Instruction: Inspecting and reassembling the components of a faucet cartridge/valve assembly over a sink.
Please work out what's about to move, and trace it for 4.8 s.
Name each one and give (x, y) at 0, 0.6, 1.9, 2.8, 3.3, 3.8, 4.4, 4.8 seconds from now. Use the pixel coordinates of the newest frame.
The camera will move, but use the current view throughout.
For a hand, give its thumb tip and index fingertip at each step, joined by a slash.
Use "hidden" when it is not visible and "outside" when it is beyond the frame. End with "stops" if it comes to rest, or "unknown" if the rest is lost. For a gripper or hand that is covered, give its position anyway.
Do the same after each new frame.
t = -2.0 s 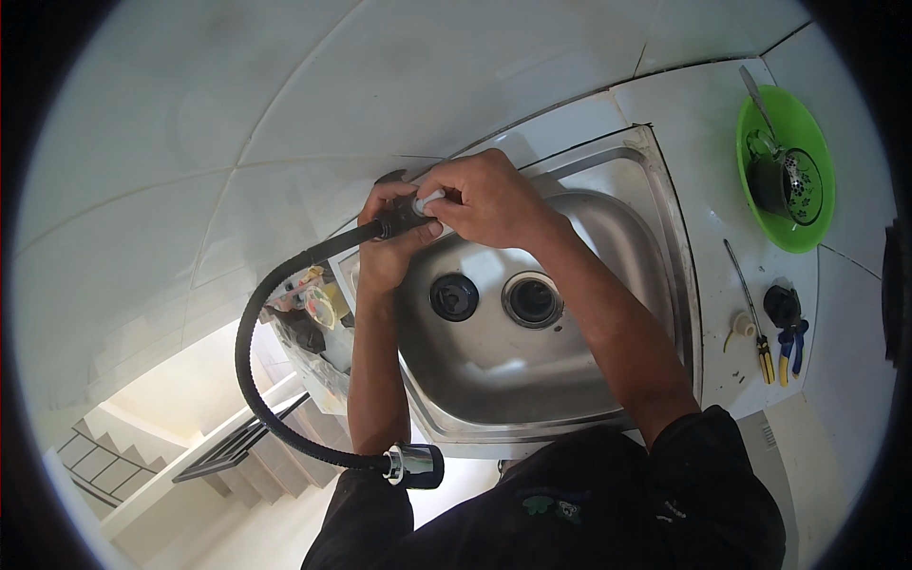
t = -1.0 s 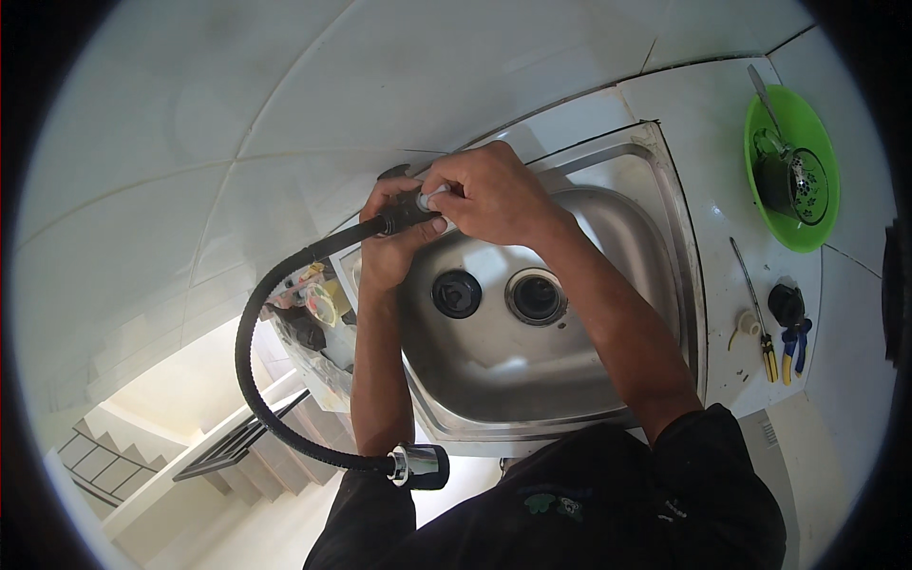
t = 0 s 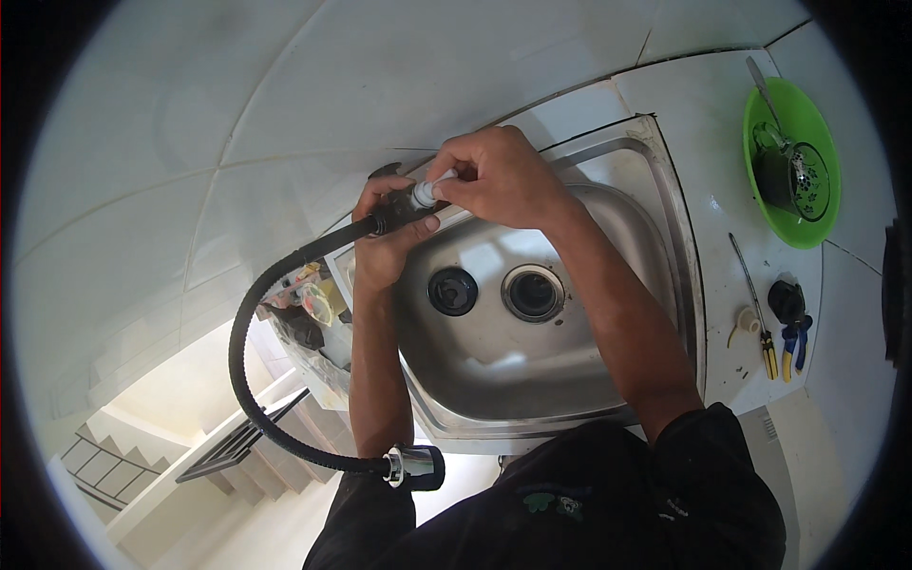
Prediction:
white plastic faucet cartridge: (429, 191) (455, 159) (446, 161) (463, 154) (480, 147) (488, 144) (510, 139) (513, 145)
left hand: (437, 220)/(410, 185) (420, 219)/(408, 185) (341, 215)/(365, 203) (361, 207)/(387, 198) (373, 203)/(396, 196) (378, 201)/(407, 190) (389, 196)/(418, 187) (394, 198)/(425, 189)
right hand: (442, 187)/(442, 179) (474, 157)/(468, 150) (471, 158)/(466, 151) (483, 151)/(478, 142) (496, 140)/(490, 132) (502, 135)/(498, 125) (521, 129)/(517, 117) (526, 138)/(521, 124)

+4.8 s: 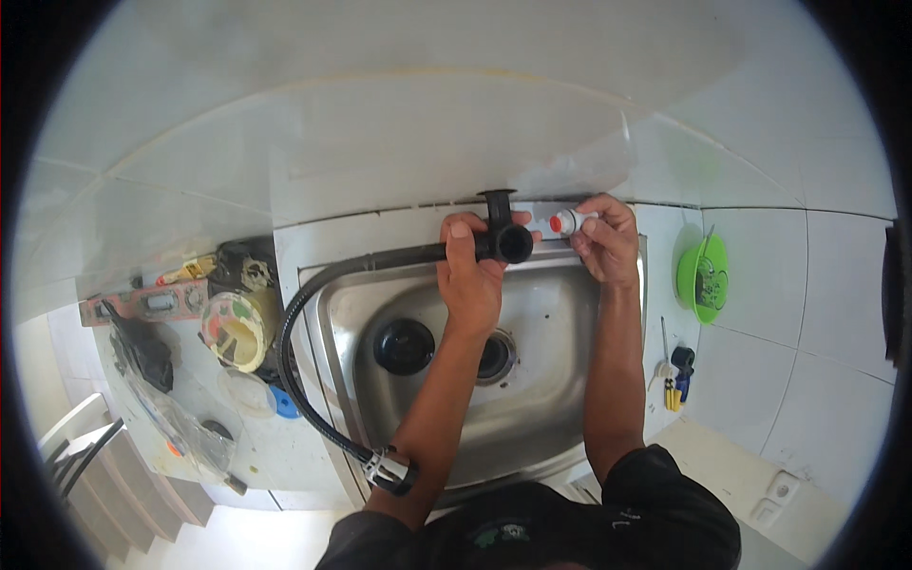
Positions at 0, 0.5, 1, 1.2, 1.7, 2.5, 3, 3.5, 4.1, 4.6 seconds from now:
white plastic faucet cartridge: (567, 222) (566, 225) (570, 226) (570, 226) (560, 229) (539, 231) (539, 231) (539, 230) (532, 234) (529, 244)
left hand: (451, 221)/(482, 226) (453, 220)/(480, 224) (449, 218)/(477, 218) (448, 219)/(474, 219) (440, 222)/(476, 222) (422, 225)/(456, 228) (421, 222)/(461, 225) (424, 220)/(461, 225) (520, 283)/(489, 228) (523, 260)/(510, 231)
right hand: (587, 223)/(584, 210) (585, 226)/(585, 211) (582, 229)/(586, 214) (581, 230)/(585, 212) (571, 231)/(575, 212) (558, 231)/(557, 217) (558, 233)/(556, 221) (557, 232)/(554, 219) (550, 239)/(549, 226) (551, 245)/(548, 234)

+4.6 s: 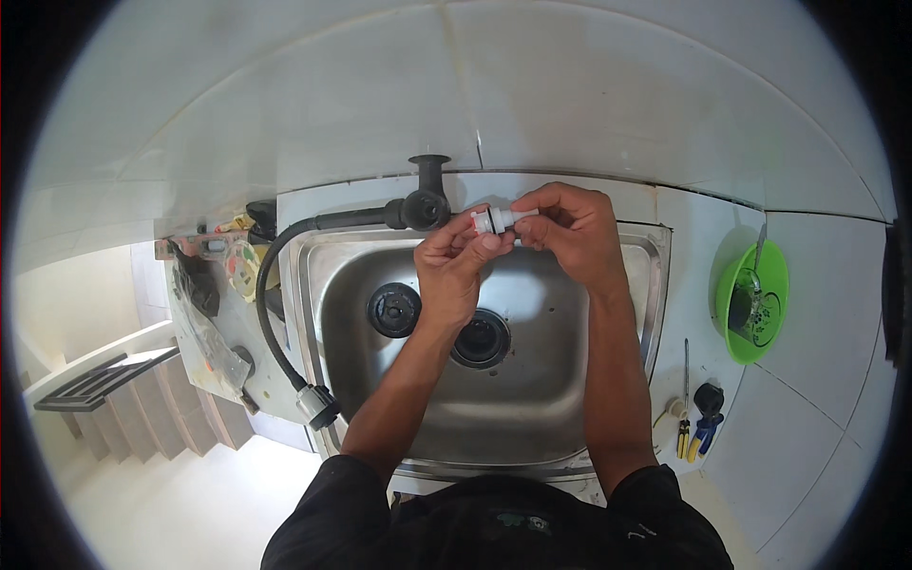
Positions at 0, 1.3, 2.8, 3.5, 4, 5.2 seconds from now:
left hand: (490, 237)/(483, 207) (506, 251)/(501, 218) (486, 237)/(492, 218) (488, 238)/(492, 218) (491, 241)/(493, 217) (488, 250)/(490, 227)

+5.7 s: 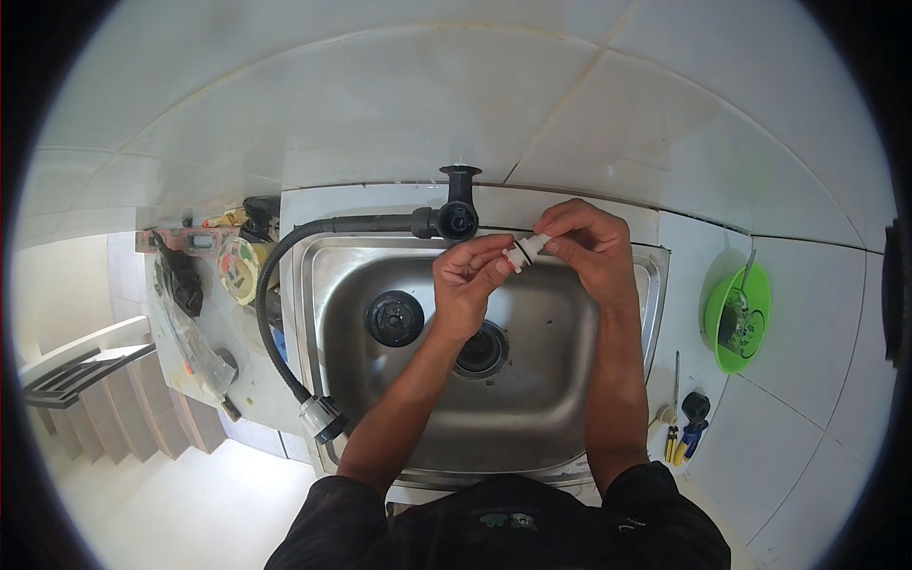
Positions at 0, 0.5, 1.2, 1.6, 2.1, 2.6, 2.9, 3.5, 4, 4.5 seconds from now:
white plastic faucet cartridge: (526, 251) (531, 245) (527, 240) (522, 240) (517, 241) (517, 237) (517, 239) (504, 225) (476, 208) (477, 205)
right hand: (549, 244)/(549, 233) (554, 242)/(556, 229) (553, 237)/(557, 216) (545, 239)/(553, 216) (535, 245)/(544, 219) (538, 232)/(543, 206) (537, 235)/(543, 209) (533, 222)/(541, 195) (497, 207)/(497, 173) (496, 198)/(497, 161)

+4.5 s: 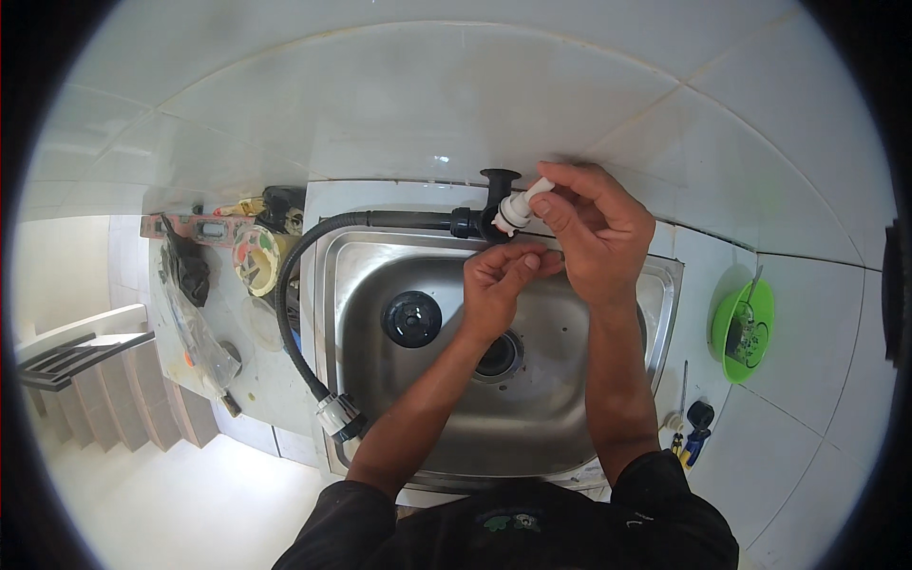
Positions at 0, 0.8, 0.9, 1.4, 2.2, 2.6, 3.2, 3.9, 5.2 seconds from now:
white plastic faucet cartridge: (517, 209) (508, 216) (504, 217) (514, 215) (512, 219) (509, 220) (509, 220) (507, 221) (538, 216)
right hand: (535, 204)/(540, 169) (521, 214)/(524, 188) (521, 215)/(524, 189) (537, 211)/(543, 181) (553, 212)/(541, 187) (548, 213)/(534, 189) (547, 218)/(529, 202) (540, 220)/(522, 203) (574, 224)/(568, 196)

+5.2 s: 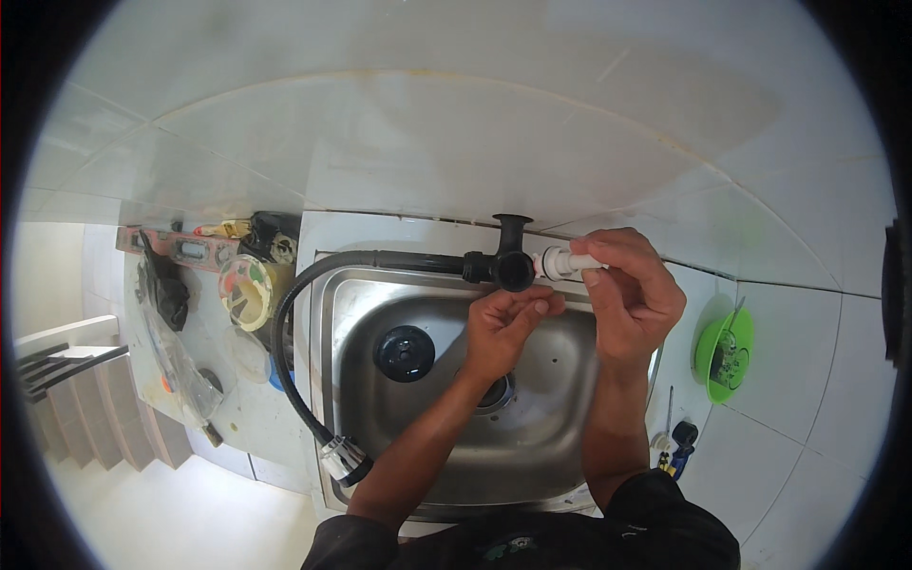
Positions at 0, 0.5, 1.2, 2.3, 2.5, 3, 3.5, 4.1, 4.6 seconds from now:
white plastic faucet cartridge: (559, 264) (545, 266) (548, 270) (546, 266) (539, 266) (536, 268) (533, 267) stops
left hand: (542, 303)/(550, 289) (548, 304)/(555, 291) (470, 279)/(442, 233) (455, 249)/(426, 238) (456, 248)/(426, 236) (455, 245)/(433, 237) (460, 247)/(436, 237) stops
right hand: (591, 272)/(592, 248) (576, 269)/(575, 246) (579, 273)/(580, 250) (562, 258)/(567, 242) (557, 261)/(558, 243) (552, 262)/(556, 245) (551, 265)/(555, 251) (550, 270)/(553, 255) (544, 271)/(548, 257)

